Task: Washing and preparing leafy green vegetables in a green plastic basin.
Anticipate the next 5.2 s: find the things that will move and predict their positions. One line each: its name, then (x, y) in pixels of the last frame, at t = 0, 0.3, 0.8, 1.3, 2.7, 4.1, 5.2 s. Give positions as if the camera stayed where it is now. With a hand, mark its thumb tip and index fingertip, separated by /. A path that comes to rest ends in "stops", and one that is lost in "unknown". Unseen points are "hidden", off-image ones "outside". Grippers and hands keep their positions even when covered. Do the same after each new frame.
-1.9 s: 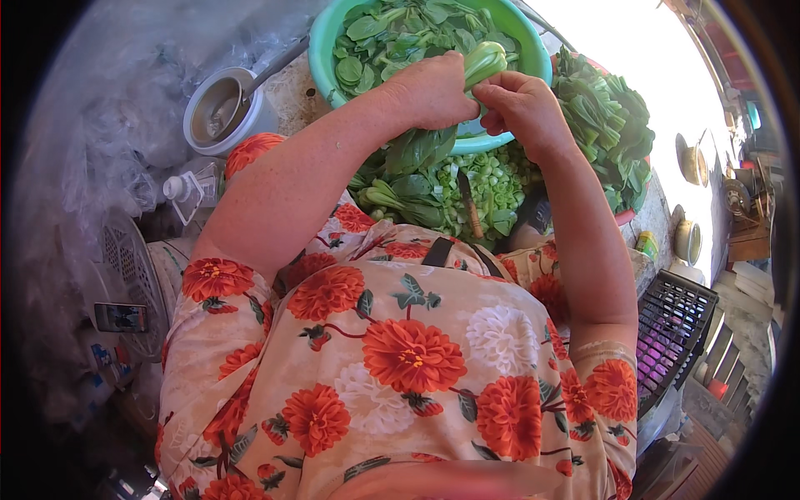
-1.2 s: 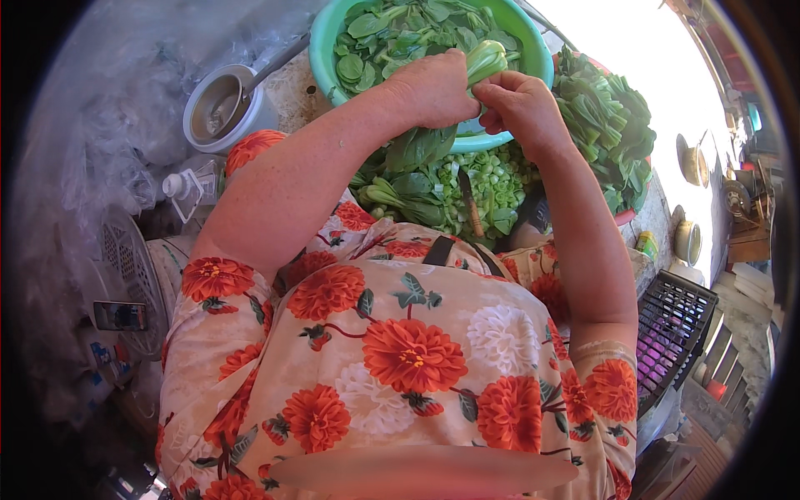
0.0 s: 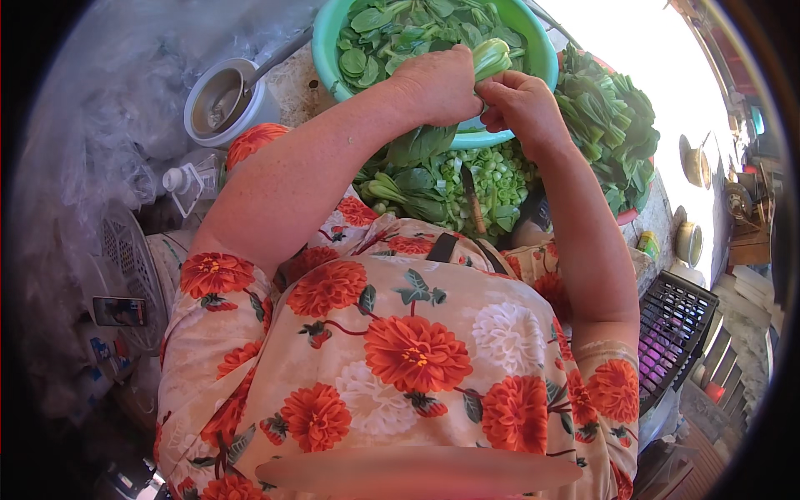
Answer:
left hand: (469, 104)/(452, 72) (468, 103)/(451, 71) (468, 101)/(449, 69) (468, 100)/(449, 67) (489, 14)/(505, 33) outside (449, 20)/outside
right hand: (479, 86)/(475, 94) (477, 86)/(474, 95) (477, 85)/(473, 93) (477, 83)/(475, 94) (480, 52)/(483, 57) (438, 61)/(439, 59) (456, 19)/(461, 12)

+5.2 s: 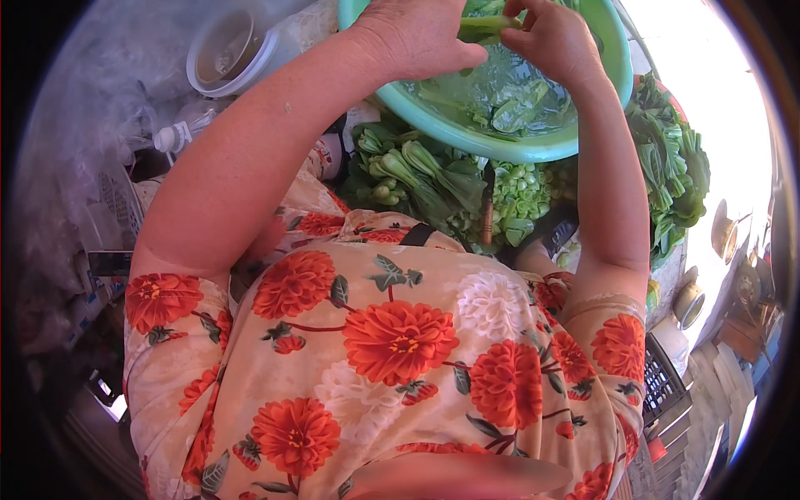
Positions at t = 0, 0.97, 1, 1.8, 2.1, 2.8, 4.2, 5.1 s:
bok choy bunch: (478, 27) (411, 45) (411, 45) (415, 94) (398, 84) (384, 55) (308, 17) (372, 12)
left hand: (490, 44)/outside (456, 11)/outside (454, 12)/outside (482, 65)/(491, 43) (500, 24)/(487, 8) outside/(421, 0) outside outside
right hand: (509, 31)/(520, 18) (486, 32)/(491, 19) (480, 25)/(485, 13) outside outside (476, 47)/(479, 46) (484, 104)/(482, 93) (417, 24)/outside

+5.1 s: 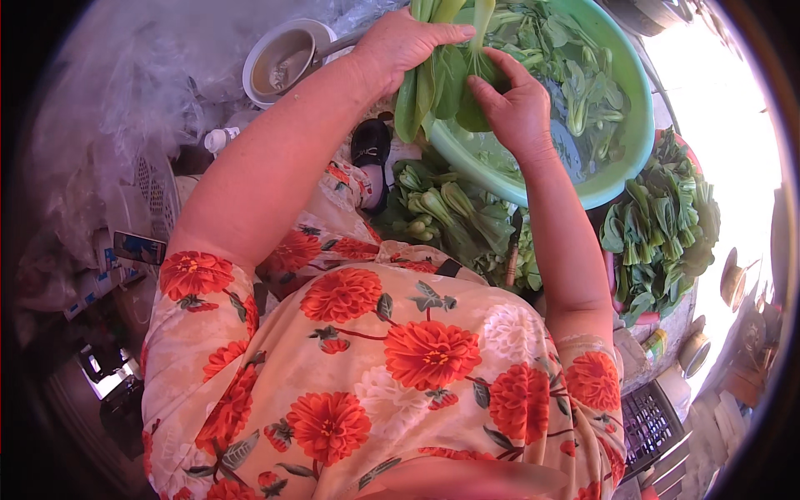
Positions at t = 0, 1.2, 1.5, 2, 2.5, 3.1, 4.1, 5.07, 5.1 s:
bok choy bunch: (440, 69) (475, 240) (402, 401) (431, 450) (464, 408) (474, 368) (462, 340) (487, 319) (487, 315)
thin yellow rubber band: hidden hidden hidden hidden (572, 405) (580, 366) (547, 378) hidden hidden
left hand: (471, 33)/(464, 29) (519, 245)/(519, 219) (465, 438)/(468, 422) (482, 480)/(473, 446) (523, 421)/(510, 403) (512, 385)/(517, 357) (521, 376)/(525, 324) (483, 326)/(482, 284) (482, 324)/(480, 283)
right hand: (474, 83)/(485, 58) (538, 154)/(549, 127) (566, 435)/(589, 335) (554, 407)/(558, 369) (614, 401)/(597, 385) (533, 423)/(597, 324) (575, 416)/(573, 383) (538, 345)/(534, 323) (532, 338)/(529, 319)

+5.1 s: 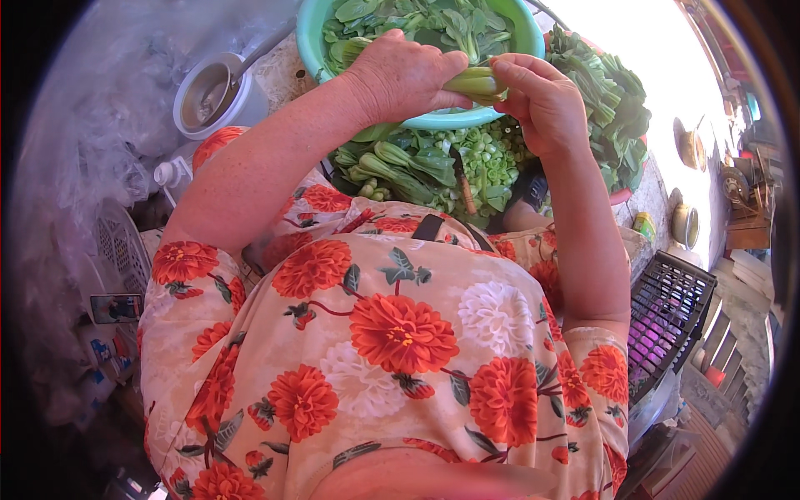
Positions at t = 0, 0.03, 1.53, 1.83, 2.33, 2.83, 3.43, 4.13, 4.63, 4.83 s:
bok choy bunch: hidden hidden hidden hidden (405, 33) (366, 17) outside (327, 1) outside outside
left hand: (462, 106)/(443, 72) (461, 108)/(442, 75) (361, 34)/(354, 19) (351, 17)/(342, 6) (361, 23)/(349, 23) outside outside outside outside outside
right hand: (504, 62)/(493, 64) (498, 67)/(489, 68) (434, 75)/(439, 70) (419, 97)/(420, 88) (402, 27)/(394, 24) (389, 12)/outside (351, 51)/(351, 42) (376, 10)/(370, 8) outside outside

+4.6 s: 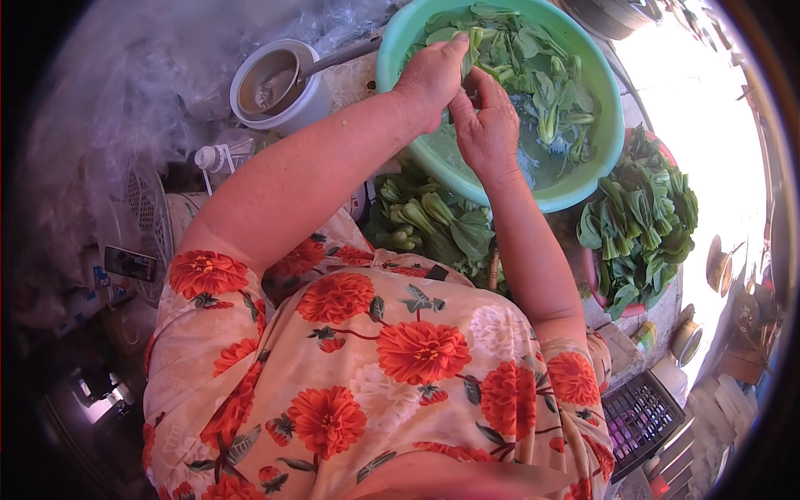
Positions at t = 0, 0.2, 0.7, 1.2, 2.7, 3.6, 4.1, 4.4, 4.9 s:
bok choy bunch: (462, 62) (472, 68) (479, 71) (454, 81) (362, 29) (353, 43) (407, 74) (465, 118) (486, 204)
left hand: (461, 37)/(469, 52) (474, 33)/(488, 51) (457, 27)/(472, 37) (472, 56)/(479, 68) outside (365, 1)/(376, 10) (430, 49)/(434, 53) (477, 95)/(477, 86) (505, 194)/(522, 163)
right hand: (453, 90)/(466, 75) (459, 86)/(473, 73) (493, 82)/(474, 58) (474, 84)/(465, 79) (420, 91)/(424, 80) (412, 93)/(417, 91) (449, 60)/(440, 58) (512, 82)/(476, 74) (480, 221)/(535, 151)

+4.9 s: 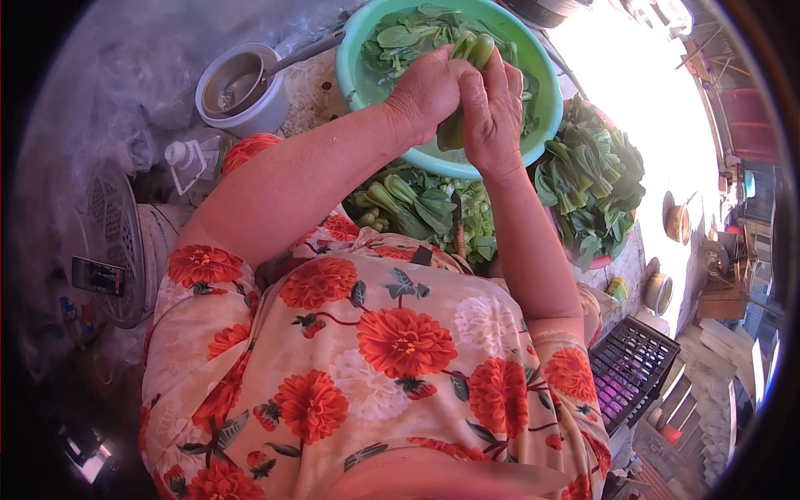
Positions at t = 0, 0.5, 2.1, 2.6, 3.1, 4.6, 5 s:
bok choy bunch: (462, 81) (500, 95) (386, 39) outside outside (433, 29) (447, 56)
left hand: (475, 68)/(481, 58) (504, 110)/(504, 106) outside outside outside (455, 26)/(449, 27) (474, 45)/(470, 49)
right hand: (464, 74)/(488, 43) (498, 86)/(496, 76) (468, 141)/(469, 135) (436, 70)/(428, 60) (405, 67)/(404, 70) (480, 43)/(481, 60) (473, 21)/(470, 41)

